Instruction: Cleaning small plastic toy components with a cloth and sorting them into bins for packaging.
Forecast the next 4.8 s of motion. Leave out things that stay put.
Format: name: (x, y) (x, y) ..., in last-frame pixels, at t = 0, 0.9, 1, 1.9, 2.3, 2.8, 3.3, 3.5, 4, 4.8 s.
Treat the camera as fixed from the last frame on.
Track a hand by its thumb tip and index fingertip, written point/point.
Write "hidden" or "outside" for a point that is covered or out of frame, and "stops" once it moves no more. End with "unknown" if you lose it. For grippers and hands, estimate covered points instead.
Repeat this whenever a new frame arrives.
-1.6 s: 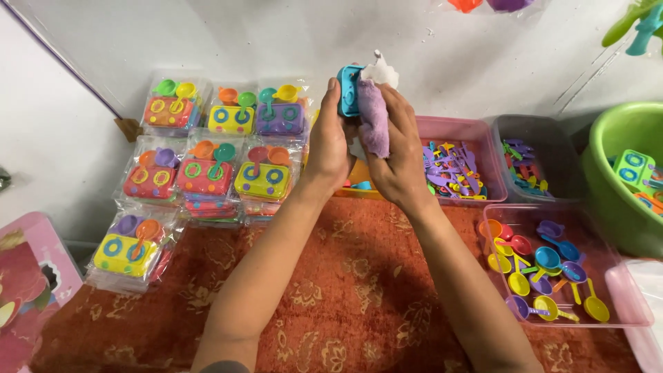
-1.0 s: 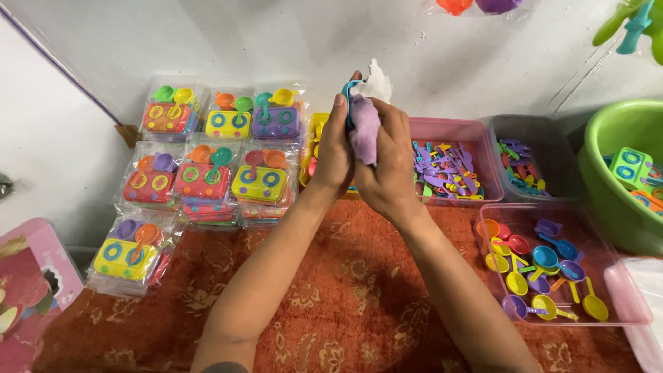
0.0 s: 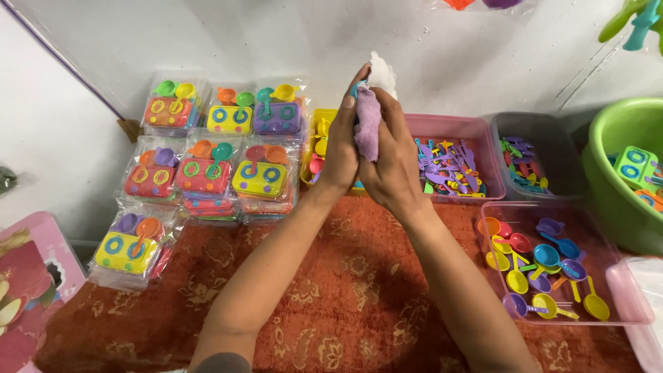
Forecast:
blue plastic toy stove: (358, 93) (341, 111) (350, 111) (355, 117) (359, 103) (348, 107) (340, 103) (345, 104) (342, 111) (339, 96)
purple and white cloth: (370, 113) (364, 108) (372, 108) (377, 110) (409, 84) (376, 104) (369, 105) (369, 106) (373, 107) (360, 126)
left hand: (350, 98)/(367, 68) (331, 88)/(357, 67) (337, 90)/(360, 64) (341, 105)/(362, 93) (337, 86)/(362, 74) (333, 92)/(354, 67) (323, 87)/(341, 59) (333, 93)/(350, 58) (332, 93)/(343, 55) (329, 90)/(352, 56)
right hand: (372, 134)/(363, 100) (359, 126)/(372, 68) (362, 123)/(367, 78) (376, 119)/(369, 95) (416, 98)/(397, 113) (378, 119)/(373, 95) (371, 120)/(360, 126) (363, 127)/(361, 101) (379, 123)/(376, 103) (359, 136)/(350, 123)

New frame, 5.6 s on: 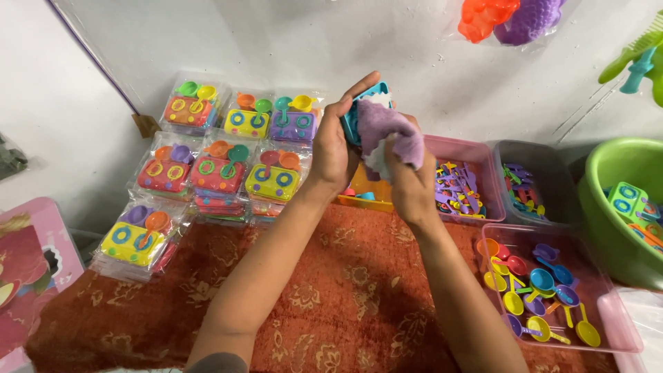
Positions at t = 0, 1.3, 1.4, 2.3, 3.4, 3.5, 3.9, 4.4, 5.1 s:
blue plastic toy stove: (360, 112) (364, 106) (367, 104) (356, 118) (361, 119) (358, 120) (365, 113) (366, 115) (372, 139)
purple and white cloth: (386, 132) (375, 138) (371, 141) (388, 129) (389, 142) (389, 143) (374, 155) (372, 159) (396, 150)
left hand: (347, 101)/(370, 73) (348, 89)/(376, 87) (355, 87)/(371, 71) (343, 89)/(361, 87) (349, 109)/(371, 89) (348, 108)/(369, 88) (352, 111)/(369, 82) (353, 111)/(373, 82) (369, 120)/(392, 98)
right hand: (389, 136)/(380, 148) (372, 154)/(371, 152) (370, 157)/(367, 155) (390, 141)/(384, 135) (380, 140)/(369, 134) (376, 145)/(367, 136) (364, 152)/(355, 148) (370, 157)/(352, 143) (389, 143)/(378, 138)

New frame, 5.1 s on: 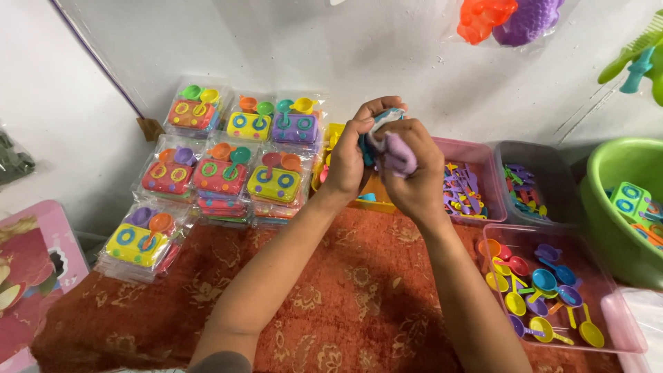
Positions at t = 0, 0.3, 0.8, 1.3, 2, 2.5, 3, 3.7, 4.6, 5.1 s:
blue plastic toy stove: (372, 139) (371, 129) (370, 135) (377, 130) (378, 134) (386, 140) (382, 143) (382, 142) (371, 137) (384, 139)
purple and white cloth: (395, 149) (379, 154) (385, 156) (386, 158) (397, 149) (410, 146) (403, 146) (404, 146) (387, 154) (405, 152)
left hand: (369, 120)/(392, 98) (363, 116)/(389, 97) (366, 118)/(392, 97) (368, 123)/(391, 91) (371, 123)/(396, 88) (381, 128)/(405, 97) (371, 116)/(396, 96) (374, 117)/(399, 96) (357, 119)/(379, 91) (376, 135)/(397, 95)
right hand: (388, 142)/(378, 138) (381, 143)/(368, 134) (379, 145)/(368, 137) (377, 149)/(374, 148) (392, 144)/(383, 135) (401, 143)/(396, 143) (403, 144)/(391, 122) (403, 142)/(385, 125) (383, 141)/(372, 128) (393, 139)/(392, 133)

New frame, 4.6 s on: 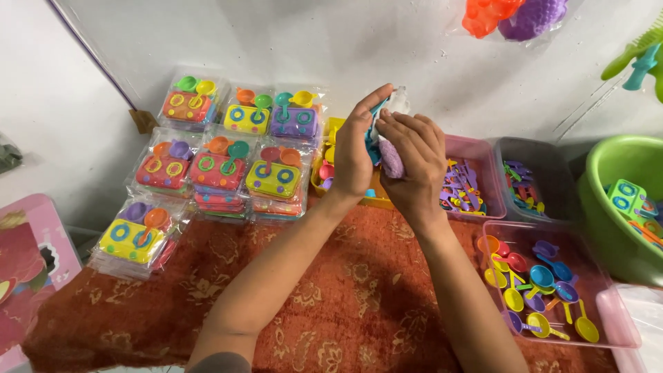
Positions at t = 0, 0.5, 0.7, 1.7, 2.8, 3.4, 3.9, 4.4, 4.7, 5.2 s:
blue plastic toy stove: (374, 133) (388, 135) (382, 136) (392, 134) (413, 133) (407, 147) (401, 159) (394, 161) (390, 159) (391, 149)
purple and white cloth: (391, 150) (409, 148) (427, 133) (422, 134) (437, 133) (435, 136) (433, 133) (423, 138) (420, 142) (418, 141)
left hand: (360, 114)/(382, 85) (380, 130)/(403, 90) (369, 124)/(399, 89) (380, 131)/(408, 99) (422, 152)/(422, 97) (405, 128)/(416, 112) (399, 126)/(413, 125) (403, 120)/(424, 114) (391, 129)/(412, 143) (387, 109)/(417, 113)
right hand: (387, 136)/(376, 123) (397, 135)/(397, 129) (411, 123)/(413, 119) (406, 134)/(414, 130) (422, 132)/(430, 133) (421, 134)/(424, 125) (420, 134)/(424, 126) (417, 137)/(423, 131) (415, 137)/(413, 132) (411, 137)/(408, 136)

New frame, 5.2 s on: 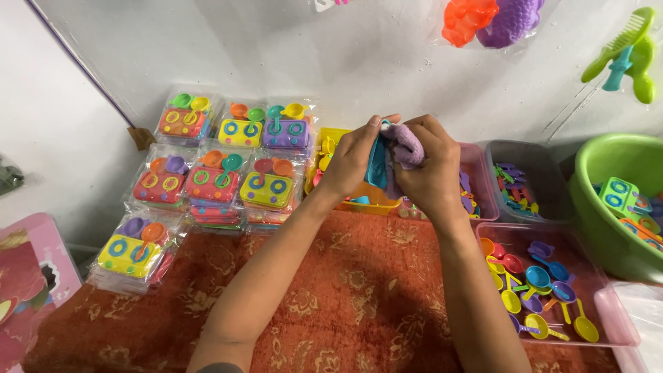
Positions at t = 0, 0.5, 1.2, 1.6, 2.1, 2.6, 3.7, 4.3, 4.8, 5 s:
blue plastic toy stove: (378, 156) (368, 146) (361, 139) (362, 137) (376, 154) hidden (361, 134) (374, 155) (375, 151) (370, 147)
purple and white cloth: (403, 147) (404, 147) (378, 166) (376, 175) (395, 155) (416, 144) (374, 170) (400, 152) (400, 149) (407, 148)
left hand: (372, 118)/(402, 120) (364, 110)/(389, 110) (355, 105)/(381, 107) (353, 103)/(382, 103) (370, 118)/(394, 108) (379, 127)/(394, 102) (345, 105)/(375, 100) (370, 117)/(395, 110) (365, 122)/(387, 107) (360, 120)/(382, 105)
right hand: (396, 144)/(393, 143) (398, 148)/(384, 136) (376, 158)/(356, 155) (368, 160)/(352, 170) (393, 141)/(377, 140) (393, 146)/(398, 143) (355, 167)/(359, 174) (391, 140)/(382, 139) (391, 144)/(387, 142) (393, 146)/(391, 146)

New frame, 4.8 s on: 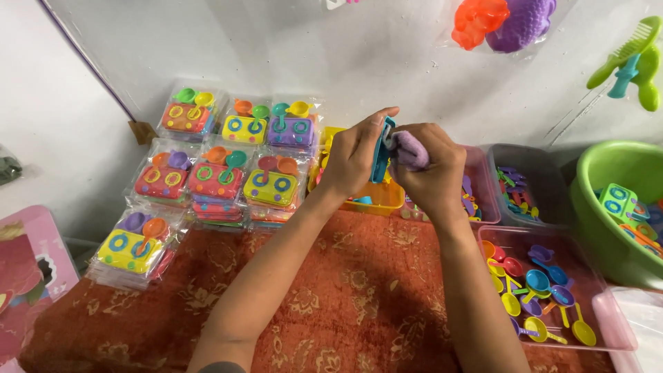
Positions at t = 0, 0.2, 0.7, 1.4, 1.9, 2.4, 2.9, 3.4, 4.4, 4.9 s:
blue plastic toy stove: (382, 151) (378, 148) (388, 153) (374, 139) (369, 136) (381, 144) (383, 152) (383, 154) (374, 146) (418, 213)
purple and white cloth: (408, 150) (415, 150) (417, 144) (399, 161) (384, 162) (391, 169) (414, 147) (415, 153) (403, 160) (543, 145)
left hand: (373, 122)/(395, 108) (370, 119)/(392, 106) (387, 128)/(404, 107) (360, 109)/(387, 98) (359, 109)/(383, 97) (386, 125)/(405, 96) (393, 133)/(406, 96) (386, 128)/(407, 98) (373, 123)/(388, 91) (435, 221)/(436, 200)
right hand: (399, 145)/(396, 143) (402, 147)/(399, 147) (403, 143)/(411, 147) (381, 159)/(384, 155) (381, 164)/(379, 154) (384, 169)/(386, 155) (398, 141)/(403, 137) (399, 154)/(407, 148) (397, 159)/(392, 150) (522, 138)/(524, 117)

